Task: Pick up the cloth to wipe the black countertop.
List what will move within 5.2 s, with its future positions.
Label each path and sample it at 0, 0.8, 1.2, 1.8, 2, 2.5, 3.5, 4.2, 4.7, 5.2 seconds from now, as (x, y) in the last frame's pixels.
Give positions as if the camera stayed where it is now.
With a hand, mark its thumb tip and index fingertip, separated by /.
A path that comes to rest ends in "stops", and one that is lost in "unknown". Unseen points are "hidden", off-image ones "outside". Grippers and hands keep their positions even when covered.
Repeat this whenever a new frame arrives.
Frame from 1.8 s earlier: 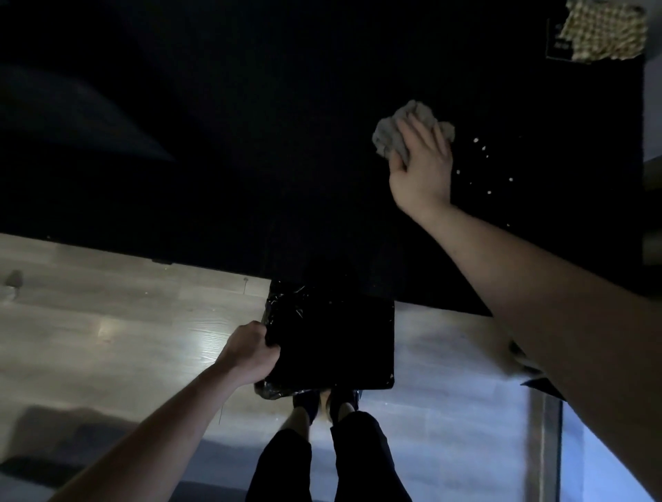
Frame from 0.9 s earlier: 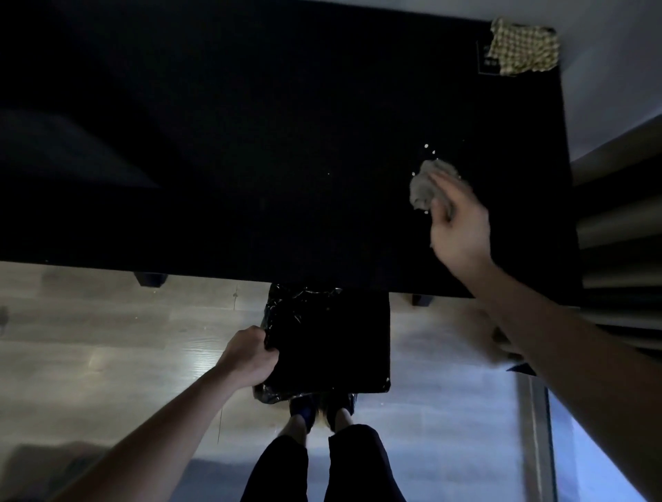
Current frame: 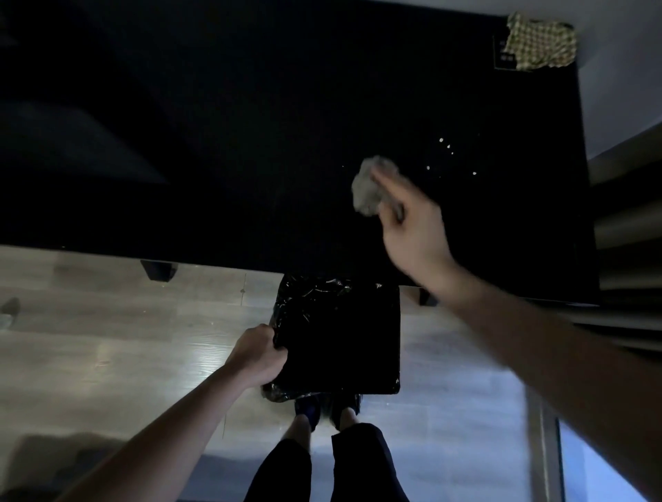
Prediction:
gray cloth: (373, 185) (343, 283) (456, 139) (356, 280) (366, 275) (496, 130) (533, 207) (443, 307) (585, 201) (412, 289)
trash bin with black liner: (335, 336) (327, 331) (343, 328) (350, 331) (352, 330) (358, 328) (384, 335) (392, 337) (398, 336) (398, 333)
left hand: (283, 347)/(274, 360) (281, 340)/(273, 350) (292, 331)/(282, 341) (303, 330)/(297, 340) (304, 330)/(299, 337) (308, 331)/(300, 337) (331, 336)/(327, 342) (340, 337)/(334, 347) (346, 336)/(343, 343) (348, 328)/(345, 336)
right hand: (384, 209)/(373, 170) (373, 296)/(333, 280) (460, 158)/(450, 129) (377, 301)/(345, 285) (389, 288)/(360, 271) (496, 148)/(493, 121) (539, 236)/(527, 206) (469, 332)/(440, 305) (583, 227)/(580, 199) (429, 317)/(402, 291)

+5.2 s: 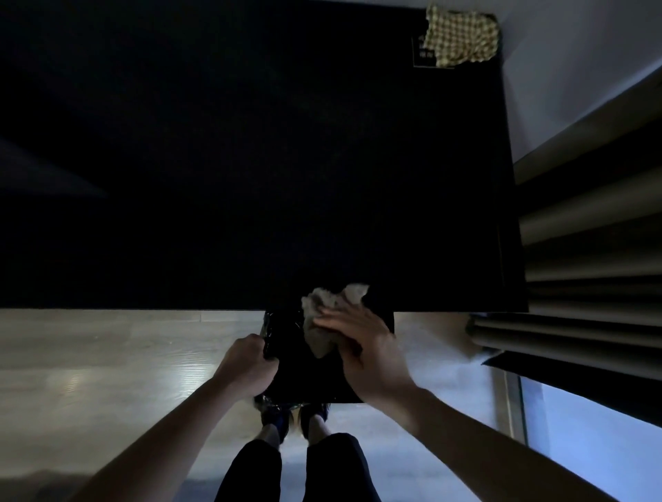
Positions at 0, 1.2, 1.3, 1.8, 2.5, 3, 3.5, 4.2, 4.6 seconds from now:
gray cloth: (329, 316) (383, 100) (358, 95) (211, 83) (120, 128) (132, 288) (63, 336) outside outside
trash bin with black liner: (323, 360) (282, 340) (272, 341) (197, 332) (105, 335) (94, 356) (47, 382) outside outside
left hand: (271, 359)/(263, 371) (238, 349)/(225, 360) (230, 349)/(218, 362) (169, 337)/(161, 356) (94, 340)/(77, 352) (92, 357)/(76, 369) (36, 411)/(25, 420) outside outside
right hand: (349, 343)/(316, 320) (375, 121)/(377, 91) (351, 118)/(351, 86) (213, 108)/(202, 77) (135, 155)/(108, 128) (142, 307)/(119, 292) (89, 360)/(42, 331) outside outside

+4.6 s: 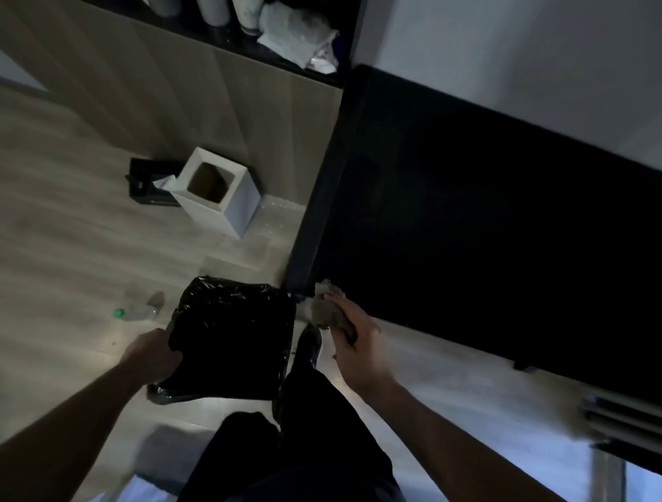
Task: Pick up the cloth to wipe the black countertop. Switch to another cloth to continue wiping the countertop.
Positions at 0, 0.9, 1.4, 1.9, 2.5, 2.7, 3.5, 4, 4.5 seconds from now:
gray cloth: (328, 307) (320, 182) (362, 147) (362, 147) (363, 149) (352, 178) (400, 327) (633, 436) outside
trash bin with black liner: (228, 340) (237, 212) (272, 210) (281, 224) (269, 211) stops
left hand: (172, 353)/(165, 353) (207, 225)/(204, 230) (246, 222)/(243, 226) (262, 229)/(250, 234) (245, 218)/(225, 215) (245, 198)/(233, 202) (329, 270)/(342, 254) (584, 338)/(589, 323) outside
right hand: (337, 326)/(327, 292) (311, 193)/(316, 166) (351, 161)/(355, 136) (350, 160)/(354, 135) (349, 163)/(356, 139) (336, 190)/(343, 166) (412, 353)/(423, 318) outside outside

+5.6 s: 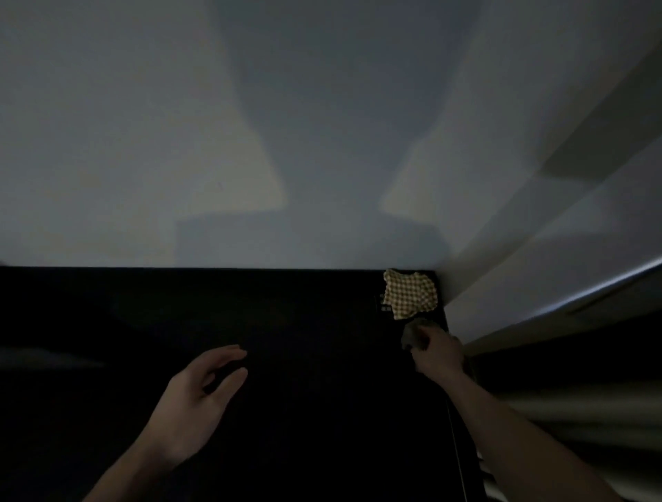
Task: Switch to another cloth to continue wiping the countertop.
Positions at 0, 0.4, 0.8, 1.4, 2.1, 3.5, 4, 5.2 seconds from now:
gray cloth: (417, 335) (421, 350) (421, 350) (421, 350) (421, 350) hidden hidden hidden
yellow checkered cloth: (409, 293) (408, 289) (332, 325) (169, 442) (14, 452) (6, 309) outside outside
left hand: (242, 374)/(248, 356) (225, 380)/(226, 358) (187, 405)/(191, 387) outside outside outside outside outside
right hand: (417, 343)/(413, 342) (382, 300)/(404, 285) (331, 343)/(322, 331) (175, 439)/(166, 434) (22, 451)/(15, 442) outside/(10, 306) (2, 369)/outside outside

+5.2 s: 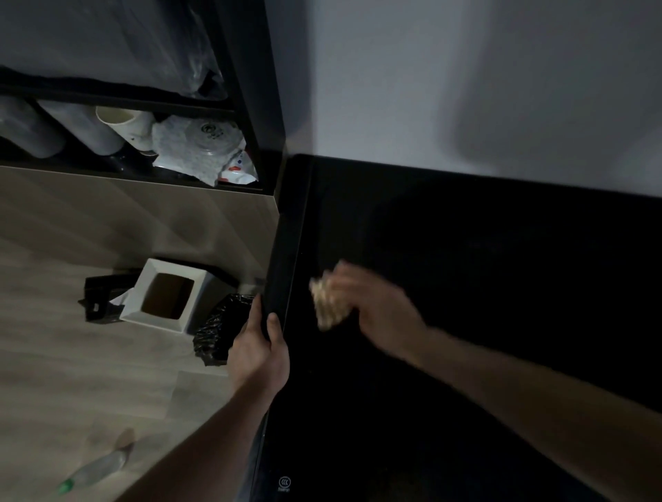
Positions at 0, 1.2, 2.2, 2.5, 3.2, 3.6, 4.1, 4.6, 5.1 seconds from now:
yellow checkered cloth: (329, 300) (325, 231) (365, 262) (380, 198) (357, 441) (416, 200) (363, 444) (438, 225) (386, 302)
right hand: (341, 298)/(333, 293) (353, 255)/(331, 224) (405, 280)/(372, 248) (371, 225)/(375, 200) (389, 435)/(356, 413) (410, 219)/(411, 192) (383, 473)/(356, 441) (457, 249)/(445, 227) (391, 325)/(373, 298)

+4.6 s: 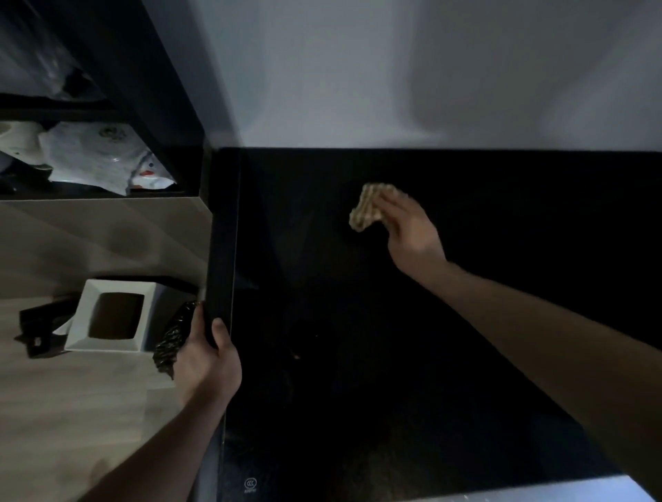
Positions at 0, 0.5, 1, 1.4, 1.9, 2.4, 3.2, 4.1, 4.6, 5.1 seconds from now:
yellow checkered cloth: (372, 205) (331, 289) (418, 388) (429, 197) (423, 441) (436, 202) (424, 448) (465, 397) (526, 263) (538, 293)
left hand: (216, 321)/(199, 302) (217, 323)/(200, 304) (227, 340)/(199, 324) (248, 370)/(206, 351) (252, 370)/(208, 350) (252, 369)/(209, 348) (249, 371)/(207, 351) (255, 376)/(219, 356) (494, 397)/(455, 353) (499, 393)/(459, 344)
right hand: (393, 226)/(379, 206) (338, 311)/(317, 287) (431, 387)/(423, 385) (419, 218)/(415, 195) (443, 477)/(414, 450) (457, 217)/(442, 198) (446, 459)/(413, 444) (481, 426)/(453, 396) (550, 279)/(531, 262) (544, 324)/(524, 296)

